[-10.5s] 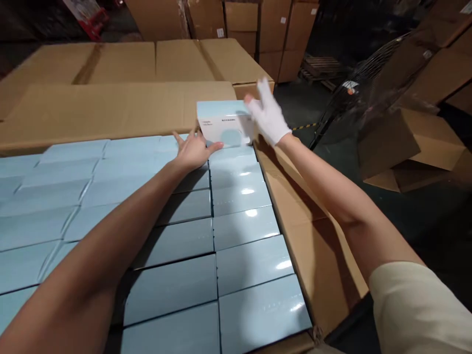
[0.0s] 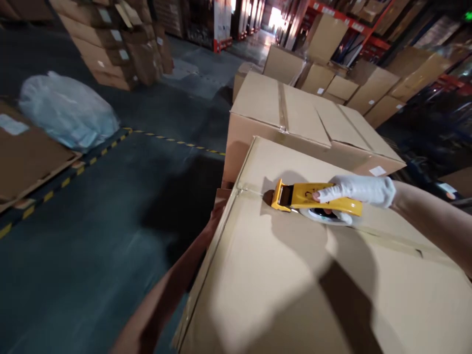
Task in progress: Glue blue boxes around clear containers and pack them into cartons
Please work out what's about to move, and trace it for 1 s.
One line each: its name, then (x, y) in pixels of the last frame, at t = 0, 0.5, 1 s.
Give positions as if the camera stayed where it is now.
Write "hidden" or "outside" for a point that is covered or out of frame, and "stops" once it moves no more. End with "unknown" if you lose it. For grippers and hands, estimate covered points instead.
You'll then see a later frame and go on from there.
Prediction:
yellow tape dispenser: (316, 201) (434, 252) outside

